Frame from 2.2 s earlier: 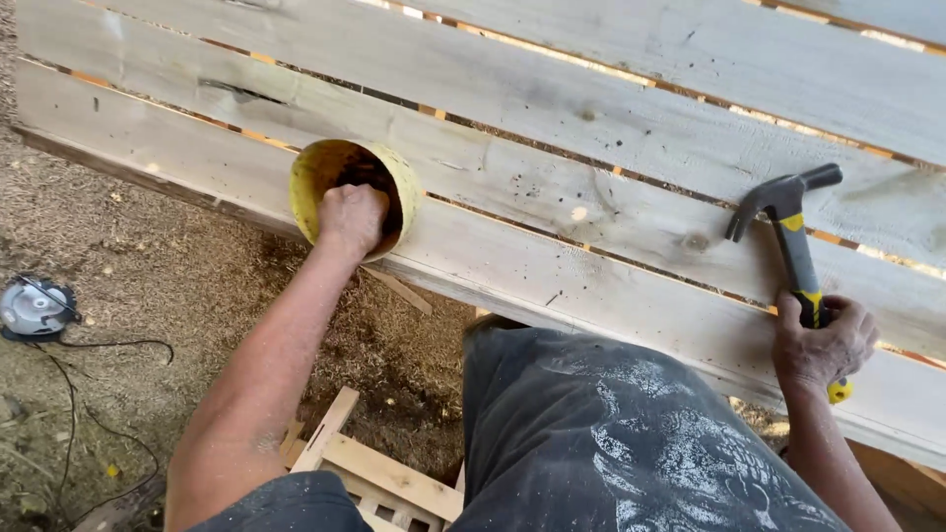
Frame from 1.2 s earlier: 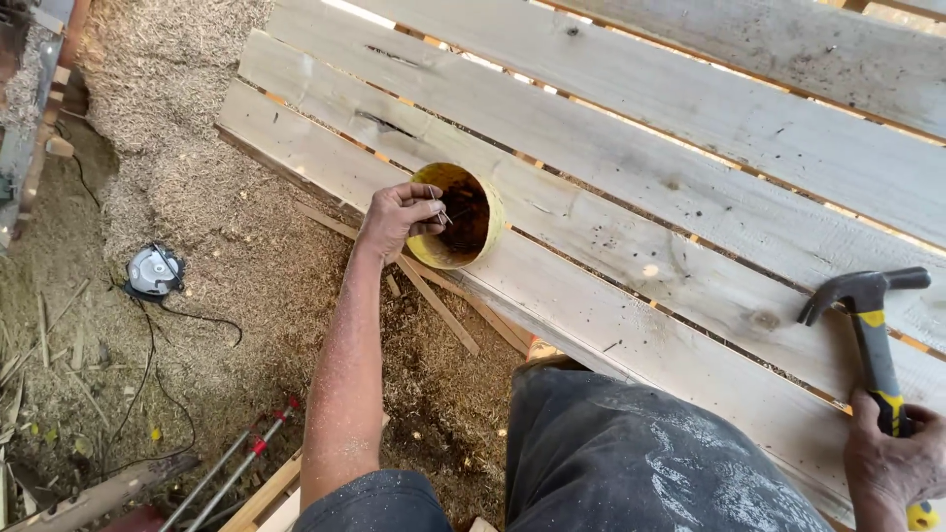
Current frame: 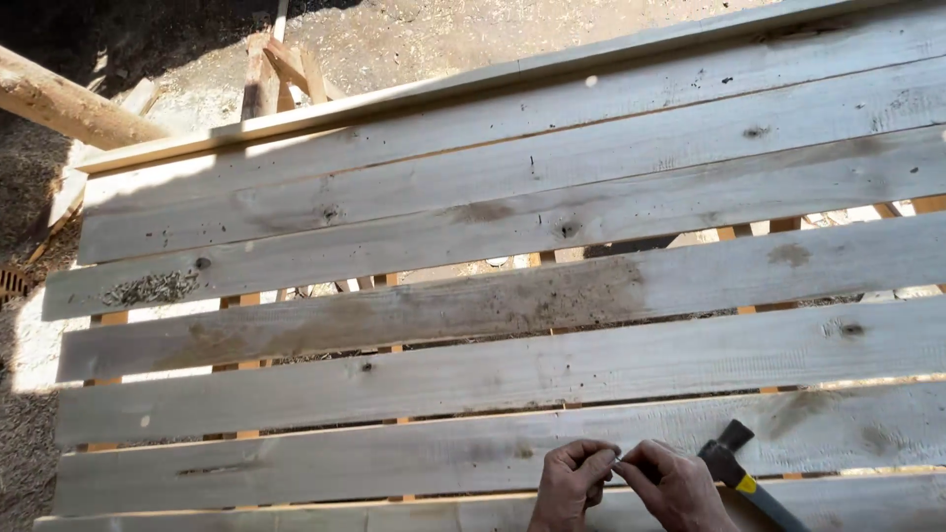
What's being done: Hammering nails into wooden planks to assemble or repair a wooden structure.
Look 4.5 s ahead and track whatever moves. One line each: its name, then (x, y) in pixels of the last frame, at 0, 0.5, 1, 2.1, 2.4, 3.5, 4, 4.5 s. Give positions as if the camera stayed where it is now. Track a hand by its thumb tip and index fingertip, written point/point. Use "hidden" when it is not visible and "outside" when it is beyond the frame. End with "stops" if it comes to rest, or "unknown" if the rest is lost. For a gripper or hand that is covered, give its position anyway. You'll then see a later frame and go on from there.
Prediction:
black and yellow claw hammer: (761, 499) (761, 499) (761, 499) (761, 499) (761, 499) (761, 499) (761, 499) (700, 311)
pale plank with dark knots and a brown patch: (544, 223) (544, 223) (531, 222) (524, 235) (526, 229) (534, 228) (526, 211) (556, 213)
small bunch of metal nails: (613, 461) (518, 403) hidden hidden hidden hidden hidden hidden
left hand: (607, 454)/(614, 455) (505, 391)/(514, 390) (444, 274)/(418, 204) (426, 282)/(414, 214) (426, 278)/(413, 210) (492, 270)/(472, 205) (481, 254)/(457, 184) (515, 251)/(496, 186)
right hand: (622, 464)/(629, 459) (706, 454)/(712, 440) (613, 258)/(607, 189) (614, 276)/(589, 210) (615, 271)/(591, 203) (638, 296)/(644, 257) unknown

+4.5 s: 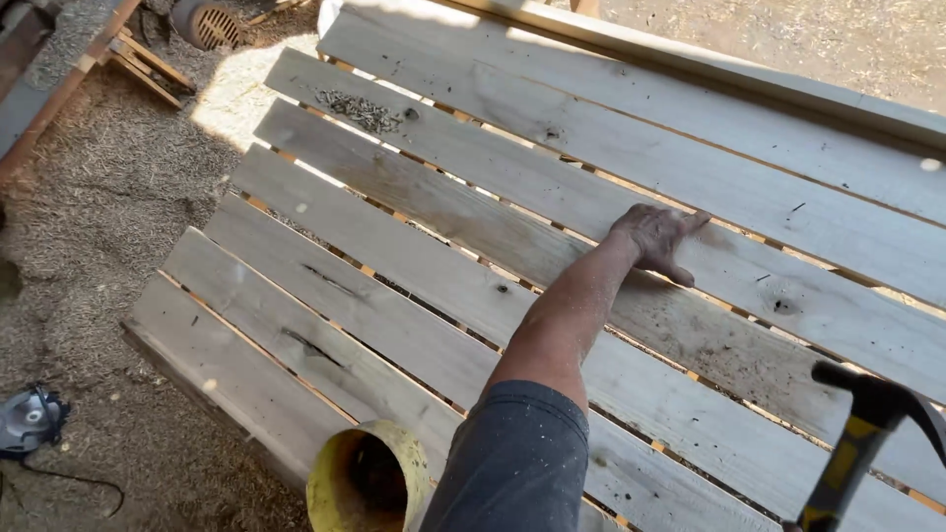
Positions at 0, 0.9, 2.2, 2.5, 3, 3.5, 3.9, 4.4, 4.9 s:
black and yellow claw hammer: (843, 470) (718, 432) (808, 365) (786, 346) (698, 478) stops
pale plank with dark knots and a brown patch: (754, 281) (727, 254) (743, 278) (743, 274) (735, 271) (722, 268) stops
pale grey plank with small knots: (791, 210) (791, 210) (791, 210) (791, 210) (791, 210) (782, 188) (767, 178) (758, 180) (759, 178)
left hand: (682, 292)/(700, 218) (649, 266)/(665, 190) (666, 294)/(686, 210) (667, 289)/(686, 204) (663, 278)/(679, 201) (649, 198)/(664, 130) (619, 189)/(647, 127) (618, 183)/(639, 121) (622, 179)/(644, 121)
right hand: (736, 472)/(735, 477) (691, 491)/(689, 500) (773, 426)/(787, 437) (771, 422)/(774, 442) outside (853, 273)/(893, 207) (864, 298)/(874, 220) (859, 304)/(872, 221) (857, 302)/(862, 222)

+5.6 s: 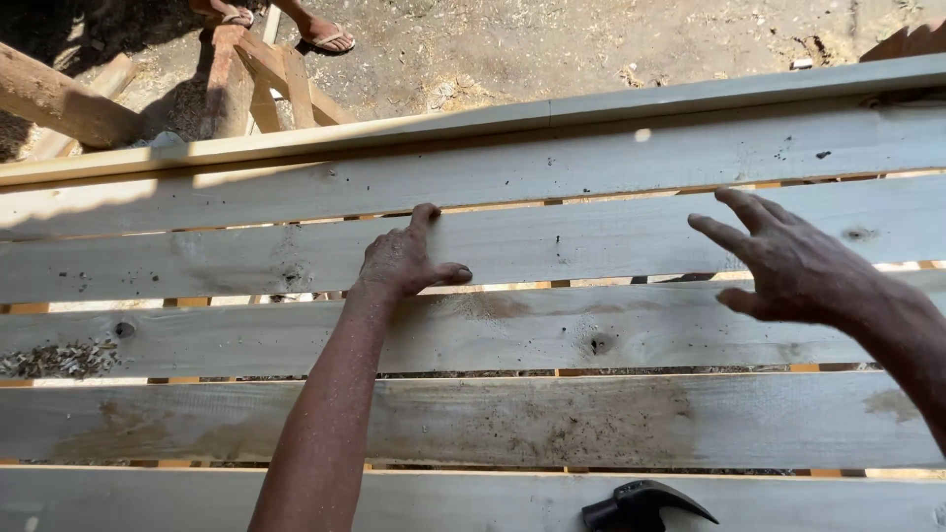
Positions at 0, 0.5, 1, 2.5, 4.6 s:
black and yellow claw hammer: (645, 511) (645, 511) (665, 436) outside hidden
pale grey plank with small knots: (557, 242) (548, 234) (554, 252) (543, 264) (543, 264)
left hand: (471, 281)/(433, 211) (465, 266)/(427, 189) (470, 280)/(430, 207) (496, 425)/(456, 381) outside

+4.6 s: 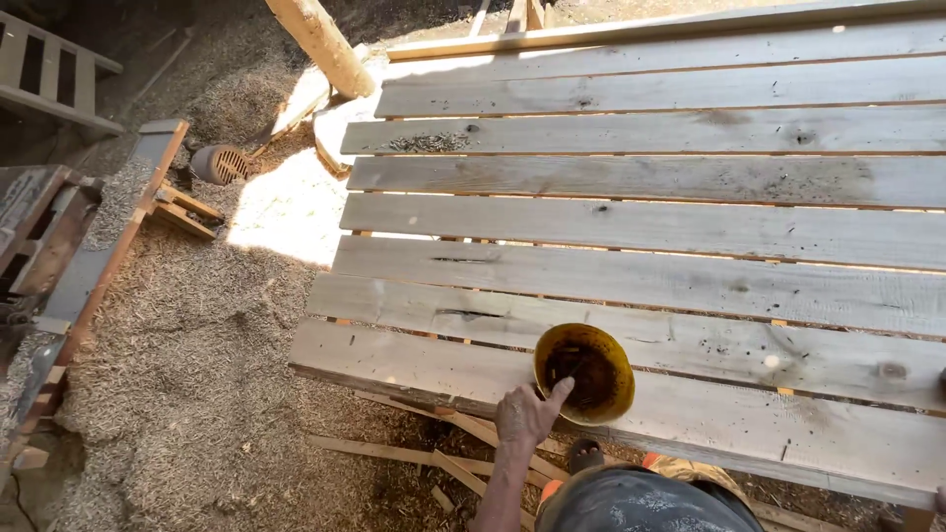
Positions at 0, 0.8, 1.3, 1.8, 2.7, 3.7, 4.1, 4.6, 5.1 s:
black and yellow claw hammer: hidden outside outside outside outside (854, 370) (736, 338) (706, 336) (675, 352)
yellow plastic nail container: (584, 374) (463, 337) (396, 317) stops
small bunch of metal nails: hidden hidden (560, 349) (547, 350) (623, 396) (587, 326) (589, 330) hidden hidden

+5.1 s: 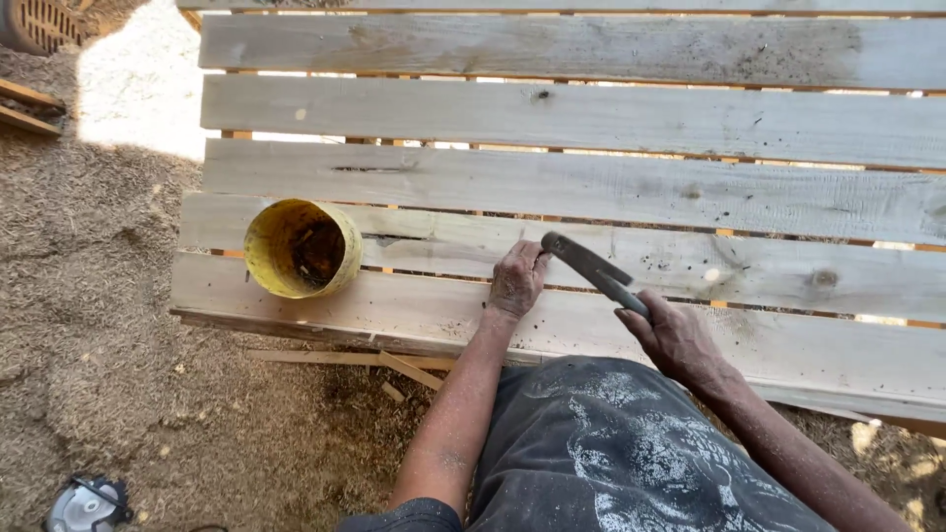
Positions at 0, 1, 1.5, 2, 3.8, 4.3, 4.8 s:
black and yellow claw hammer: (621, 296) (647, 276) (679, 275) (687, 273) (643, 229) (638, 237) (679, 233)
small bunch of metal nails: hidden (520, 251) (522, 254) (529, 181) hidden hidden (631, 274)
left hand: (545, 256)/(544, 247) (505, 233)/(515, 228) (519, 238)/(528, 226) (551, 172)/(547, 178) (495, 183)/(508, 179) (569, 248)/(588, 250) (623, 270)/(633, 263)
right hand: (618, 310)/(632, 311) (633, 296)/(642, 312) (658, 296)/(661, 312) (667, 296)/(669, 310) (622, 254)/(635, 259) (616, 275)/(619, 260) (641, 268)/(654, 261)

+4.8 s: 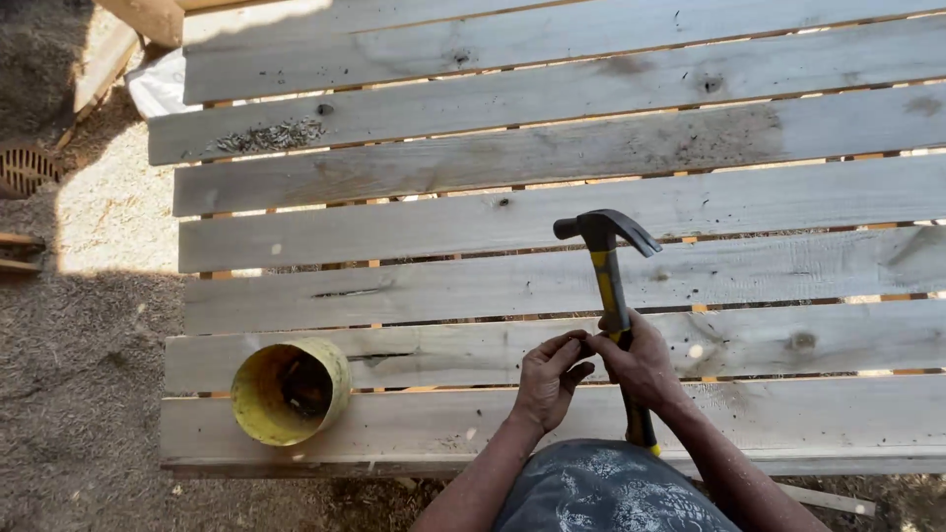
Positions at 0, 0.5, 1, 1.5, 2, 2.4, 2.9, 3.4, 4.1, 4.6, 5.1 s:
black and yellow claw hammer: (615, 307) (627, 307) (598, 270) (568, 273) (721, 357) (731, 363) (731, 361) (739, 357) (706, 384) (702, 408) (683, 428)
small bunch of metal nails: (582, 346) (507, 218) (520, 218) (511, 238) hidden hidden hidden hidden hidden hidden hidden
left hand: (574, 344)/(583, 335) (517, 211)/(517, 207) (525, 217)/(523, 212) (522, 233)/(519, 226) (427, 295)/(422, 278) (318, 355)/(317, 353) (342, 342)/(339, 342) (337, 339)/(333, 337) (339, 312)/(328, 319) unknown
right hand: (590, 340)/(603, 331) (607, 321)/(615, 327) (593, 289)/(602, 299) (571, 286)/(590, 295) (720, 367)/(711, 389) (719, 382)/(723, 393) (724, 386)/(725, 399) (714, 373)/(726, 384) (689, 392)/(700, 409) (687, 421)/(691, 428) (667, 442)/(678, 446)

